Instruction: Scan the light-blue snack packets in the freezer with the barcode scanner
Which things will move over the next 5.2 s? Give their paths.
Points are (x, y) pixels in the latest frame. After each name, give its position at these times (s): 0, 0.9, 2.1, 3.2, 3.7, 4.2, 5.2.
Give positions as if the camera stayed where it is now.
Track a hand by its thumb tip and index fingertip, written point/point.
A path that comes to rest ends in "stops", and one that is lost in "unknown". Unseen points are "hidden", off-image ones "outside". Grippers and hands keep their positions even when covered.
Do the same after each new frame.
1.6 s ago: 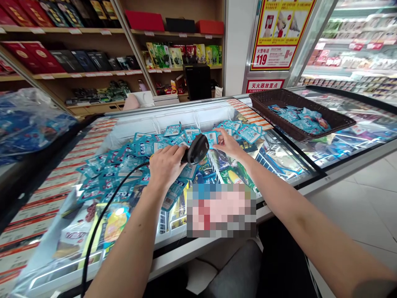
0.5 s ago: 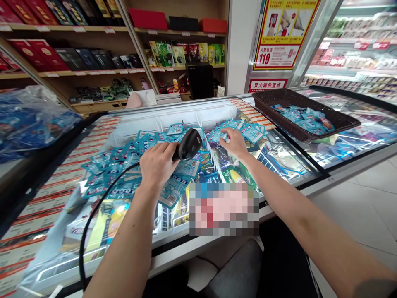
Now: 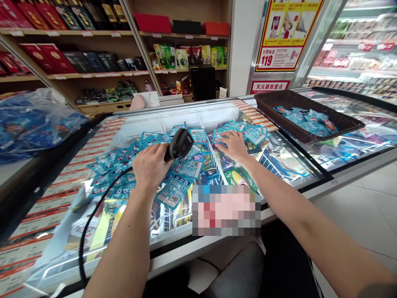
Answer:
black corded barcode scanner: (180, 145) (167, 141) (190, 151) (190, 151) (188, 150) (183, 148) (179, 146)
light-blue snack packet: hidden (201, 142) (210, 137) (211, 137) (221, 137) (225, 140) hidden
left hand: (172, 156)/(170, 148) (161, 154)/(157, 146) (180, 161)/(180, 152) (179, 161)/(180, 151) (179, 161)/(178, 152) (174, 159)/(173, 150) (172, 158)/(169, 149)
right hand: (218, 143)/(218, 141) (207, 149)/(207, 145) (217, 142)/(218, 132) (217, 142)/(218, 130) (222, 140)/(227, 135) (222, 143)/(222, 139) (201, 160)/(201, 146)

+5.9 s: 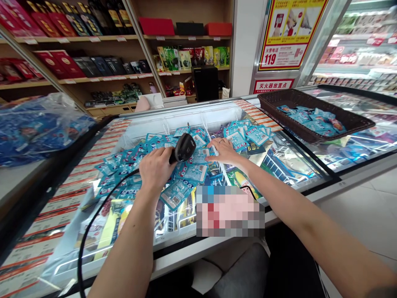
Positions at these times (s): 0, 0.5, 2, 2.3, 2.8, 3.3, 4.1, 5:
black corded barcode scanner: (184, 147) (183, 146) (200, 152) (200, 152) (187, 147) (178, 145) stops
light-blue snack packet: (202, 155) (210, 144) (216, 138) (217, 138) (221, 136) (223, 140) hidden hidden
light-blue snack packet: (195, 172) (195, 172) (195, 172) (195, 172) (195, 172) (195, 172) (195, 172) (201, 162)
left hand: (176, 159)/(174, 152) (175, 157)/(174, 149) (188, 160)/(190, 152) (189, 160)/(190, 153) (177, 159)/(177, 150) (171, 158)/(168, 149) (168, 156)/(164, 149) (169, 156)/(164, 149)
right hand: (206, 159)/(208, 148) (216, 146)/(217, 135) (221, 141)/(224, 132) (220, 142)/(223, 133) (226, 140)/(225, 131) (223, 144)/(220, 142) (209, 157)/(209, 156) (209, 167)/(207, 153)

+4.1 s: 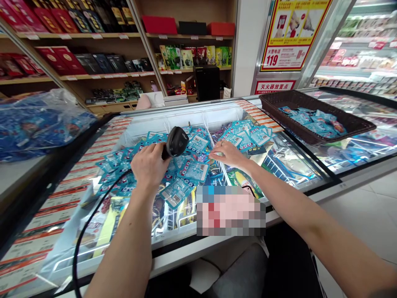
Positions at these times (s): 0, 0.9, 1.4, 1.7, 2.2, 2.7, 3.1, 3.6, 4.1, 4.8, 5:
black corded barcode scanner: (176, 142) (177, 143) (190, 149) (194, 150) (200, 153) (202, 153) (194, 150) (183, 145) (176, 142) (174, 142) (178, 144)
light-blue snack packet: (197, 171) (203, 161) (214, 142) (215, 142) (217, 139) (217, 139) (223, 136) (224, 142) (236, 135) hidden hidden
left hand: (169, 154)/(166, 147) (170, 155)/(165, 147) (181, 158)/(180, 150) (185, 160)/(184, 151) (189, 161)/(191, 152) (189, 160)/(192, 152) (184, 159)/(184, 150) (175, 156)/(173, 147) (170, 155)/(165, 147) (167, 155)/(163, 148) (170, 156)/(168, 147)
right hand: (210, 156)/(210, 156) (210, 166)/(208, 152) (222, 145)/(220, 134) (222, 144)/(221, 134) (223, 144)/(224, 135) (223, 144)/(223, 134) (230, 141)/(231, 128) (222, 145)/(222, 140) (232, 140)/(233, 138) (206, 151)/(208, 147) (205, 151)/(212, 142)

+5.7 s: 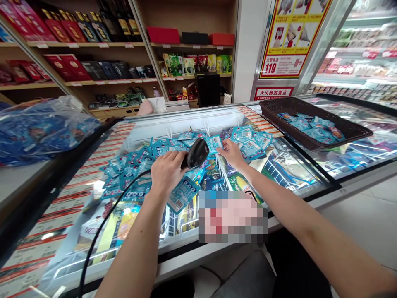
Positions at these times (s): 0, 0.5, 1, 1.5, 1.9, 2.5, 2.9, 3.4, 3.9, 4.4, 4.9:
black corded barcode scanner: (197, 154) (200, 155) (193, 152) (183, 149) (180, 149) (174, 147) (176, 147) (179, 149) (199, 158) stops
light-blue snack packet: (214, 144) (215, 144) (216, 145) (226, 148) (235, 144) hidden hidden hidden hidden hidden hidden
light-blue snack packet: (182, 195) (182, 195) (182, 195) (182, 195) (182, 195) (182, 195) (199, 183) (209, 175) (219, 148) stops
left hand: (188, 163)/(187, 155) (189, 164)/(189, 156) (184, 163)/(183, 154) (175, 161)/(173, 152) (173, 160)/(170, 152) (168, 160)/(164, 150) (169, 159)/(165, 151) (172, 160)/(169, 153) (188, 166)/(189, 159) (189, 167)/(190, 160) (191, 167)/(192, 160)
right hand: (217, 149)/(220, 147) (217, 149)/(220, 147) (220, 148)/(223, 141) (223, 150)/(223, 146) (225, 148)/(226, 147) (206, 181)/(195, 182) (210, 180)/(212, 179) (215, 173)/(207, 162) (223, 151)/(223, 142) stops

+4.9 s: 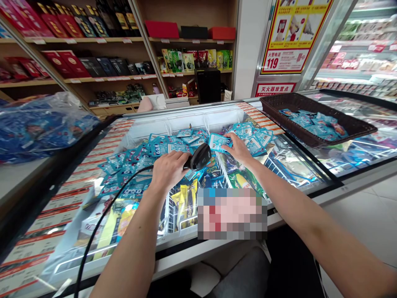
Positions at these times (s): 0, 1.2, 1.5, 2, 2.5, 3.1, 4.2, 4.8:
black corded barcode scanner: (199, 157) (175, 144) (173, 143) (168, 143) (159, 143) (164, 145) (171, 147) (194, 145)
light-blue snack packet: (219, 143) (226, 144) (237, 140) hidden hidden hidden hidden hidden
light-blue snack packet: hidden hidden hidden hidden hidden (192, 143) (196, 147) (222, 136)
left hand: (189, 165)/(190, 157) (169, 155)/(165, 149) (167, 155)/(164, 149) (161, 155)/(158, 147) (152, 155)/(149, 148) (156, 156)/(154, 148) (161, 160)/(161, 151) (182, 156)/(184, 147)
right hand: (223, 146)/(223, 138) (221, 148)/(220, 143) (226, 145)/(227, 142) (210, 144)/(209, 135) (186, 137)/(184, 131) (196, 143)/(196, 141) (195, 148)/(199, 137) (230, 130)/(228, 128)

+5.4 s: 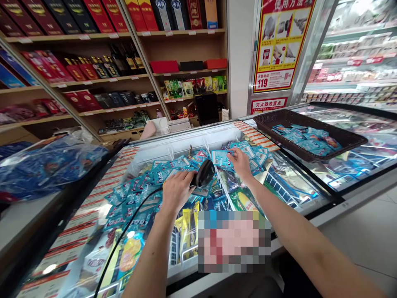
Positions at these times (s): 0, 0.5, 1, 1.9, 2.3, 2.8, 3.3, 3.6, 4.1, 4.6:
black corded barcode scanner: (203, 174) (204, 176) (204, 176) (182, 175) (178, 175) (179, 176) (184, 178) (193, 182) (200, 184) (201, 185)
light-blue snack packet: (221, 158) (222, 158) (223, 159) (232, 160) hidden hidden hidden hidden hidden hidden
light-blue snack packet: hidden hidden hidden (199, 179) (199, 179) (206, 179) (217, 170) (220, 166) stops
left hand: (193, 184)/(195, 175) (194, 187)/(196, 177) (193, 185)/(195, 176) (174, 186)/(173, 178) (170, 187)/(168, 179) (170, 188)/(170, 180) (173, 189)/(174, 181) (182, 191)/(184, 183) (189, 193)/(190, 186) (191, 193)/(191, 186)
right hand: (229, 155)/(228, 152) (229, 154)/(229, 151) (230, 154)/(230, 151) (229, 162)/(231, 156) (219, 170)/(216, 161) (212, 180)/(209, 173) (217, 177)/(217, 162) (224, 166)/(220, 159) stops

